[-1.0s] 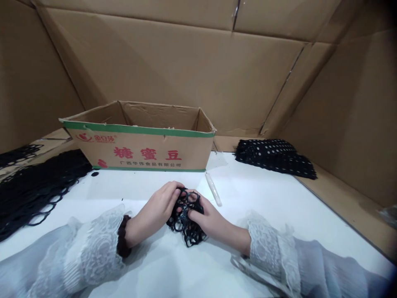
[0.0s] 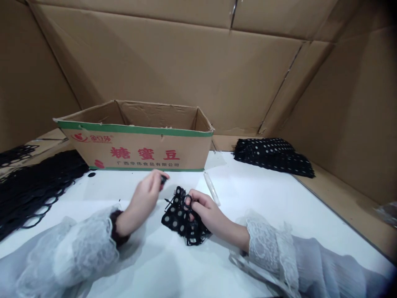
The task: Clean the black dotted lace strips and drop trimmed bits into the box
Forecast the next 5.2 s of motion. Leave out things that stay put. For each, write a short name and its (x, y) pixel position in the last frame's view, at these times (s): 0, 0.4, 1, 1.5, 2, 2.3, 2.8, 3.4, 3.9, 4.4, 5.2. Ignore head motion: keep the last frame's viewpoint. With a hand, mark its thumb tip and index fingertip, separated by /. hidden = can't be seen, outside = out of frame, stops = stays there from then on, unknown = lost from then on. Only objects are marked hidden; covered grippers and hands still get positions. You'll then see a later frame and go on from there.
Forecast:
bunch of black trimmed bits: (163, 179) hidden hidden hidden (161, 172) (165, 195) (171, 204) (158, 186) (164, 202) (156, 191) (158, 193)
left hand: (161, 174)/(167, 179) (175, 187)/(176, 193) (183, 191)/(185, 197) (175, 189)/(180, 194) (161, 174)/(167, 177) (174, 190)/(178, 194) (182, 207)/(184, 206) (163, 187)/(168, 184) (178, 200)/(178, 205) (168, 195)/(169, 191) (186, 223)/(184, 208)
right hand: (189, 203)/(188, 205) (184, 196)/(188, 204) (186, 198)/(185, 201) (187, 194)/(187, 201) (188, 195)/(190, 199) (190, 192)/(189, 195) (180, 208)/(189, 198) (187, 202)/(188, 197) (183, 204)/(189, 199) stops

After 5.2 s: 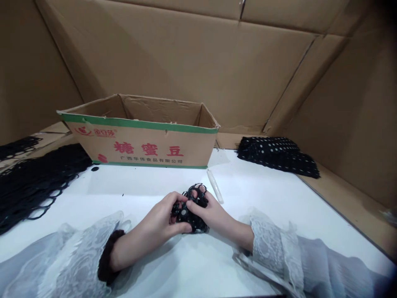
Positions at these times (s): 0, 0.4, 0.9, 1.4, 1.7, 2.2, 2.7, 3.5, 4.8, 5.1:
crumpled black lace strip: (191, 212) (188, 211) (191, 212) (189, 213) (189, 212) (187, 214) (188, 216) (187, 218) (185, 225) (185, 224)
bunch of black trimmed bits: (161, 190) (162, 191) (170, 203) (167, 199) (166, 197) (162, 186) (173, 196) (166, 191) (173, 198) (149, 170)
left hand: (189, 220)/(187, 205) (173, 185)/(172, 187) (185, 204)/(189, 196) (181, 195)/(182, 188) (182, 199)/(187, 191) (170, 182)/(176, 180) (184, 197)/(193, 187) (173, 190)/(180, 182) (184, 201)/(195, 195) (162, 172)/(167, 168)
right hand: (186, 201)/(194, 199) (188, 206)/(193, 200) (188, 202)/(192, 198) (186, 203)/(192, 198) (186, 203)/(190, 198) (187, 208)/(189, 200) (189, 209)/(184, 198) (188, 203)/(188, 201) (184, 201)/(184, 210) (186, 198)/(188, 205)

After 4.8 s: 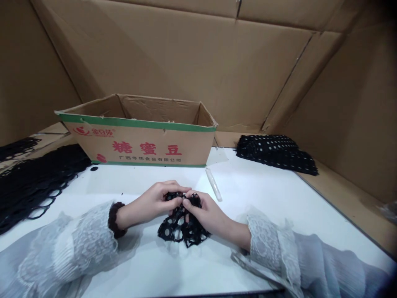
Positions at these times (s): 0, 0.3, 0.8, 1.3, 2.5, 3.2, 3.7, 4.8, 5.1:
crumpled black lace strip: (184, 223) (184, 221) (183, 219) (185, 216) (185, 220) (186, 218) (194, 215) (194, 210) (195, 210)
bunch of black trimmed bits: (171, 196) (148, 168) (164, 193) (159, 184) (170, 196) (171, 194) (156, 175) (152, 152) (151, 146)
left hand: (183, 199)/(194, 192) (161, 171)/(166, 167) (175, 190)/(182, 185) (169, 186)/(174, 186) (184, 199)/(184, 198) (180, 196)/(183, 195) (158, 174)/(161, 177) (167, 207)/(162, 212) (161, 145)/(158, 151)
right hand: (182, 199)/(183, 208) (184, 196)/(186, 203) (184, 196)/(180, 199) (188, 201)/(182, 197) (190, 205)/(187, 201) (188, 196)/(184, 194) (199, 198)/(194, 195) (197, 191)/(195, 190) (196, 190)/(195, 189)

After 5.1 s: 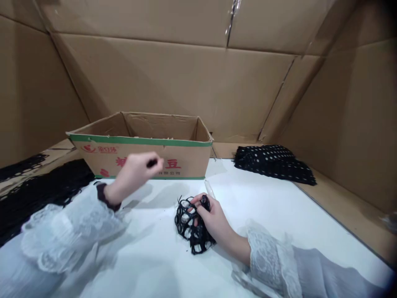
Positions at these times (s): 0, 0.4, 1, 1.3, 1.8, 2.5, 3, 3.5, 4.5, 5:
crumpled black lace strip: (194, 224) (194, 225) (195, 219) (194, 222) (194, 220) (196, 222) (195, 223) (196, 223) (198, 221) (200, 219)
left hand: (161, 161)/(158, 166) (156, 107)/(153, 112) (187, 205)/(186, 200) (178, 196)/(177, 199) (176, 198)/(176, 202) (187, 208)/(184, 218) (173, 199)/(180, 193) (180, 210)/(184, 210) (169, 227)/(175, 237) (174, 250)/(181, 255)
right hand: (195, 203)/(194, 203) (194, 204)/(193, 203) (193, 202)/(200, 200) (199, 208)/(195, 206) (194, 200)/(197, 201) (191, 210)/(197, 205) (190, 206)/(197, 201) (193, 202)/(200, 198) stops

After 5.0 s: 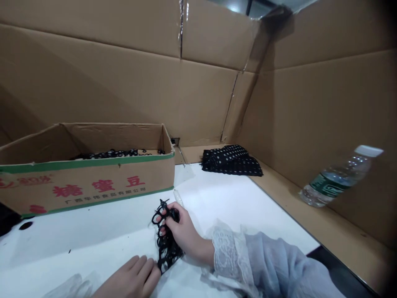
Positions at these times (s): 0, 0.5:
left hand: (143, 278)/(152, 280) (127, 232)/(146, 230)

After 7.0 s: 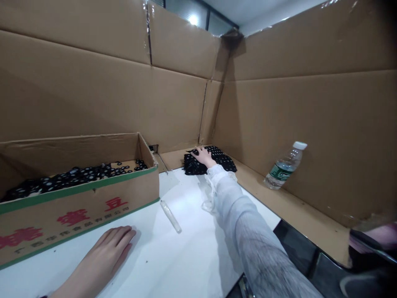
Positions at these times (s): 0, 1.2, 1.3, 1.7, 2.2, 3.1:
flat black dotted lace strip: (205, 159) (139, 226) (128, 237) (164, 231) (167, 226) (147, 207)
left hand: (131, 247)/(136, 233) (131, 248)/(117, 217) (130, 256)/(131, 234) (118, 249)/(117, 253) (108, 269)/(118, 260) (92, 254)/(95, 244)
right hand: (191, 152)/(195, 148) (150, 219)/(133, 206) (137, 233)/(111, 226) (189, 191)/(189, 191) (214, 189)/(212, 181) (192, 187)/(191, 187)

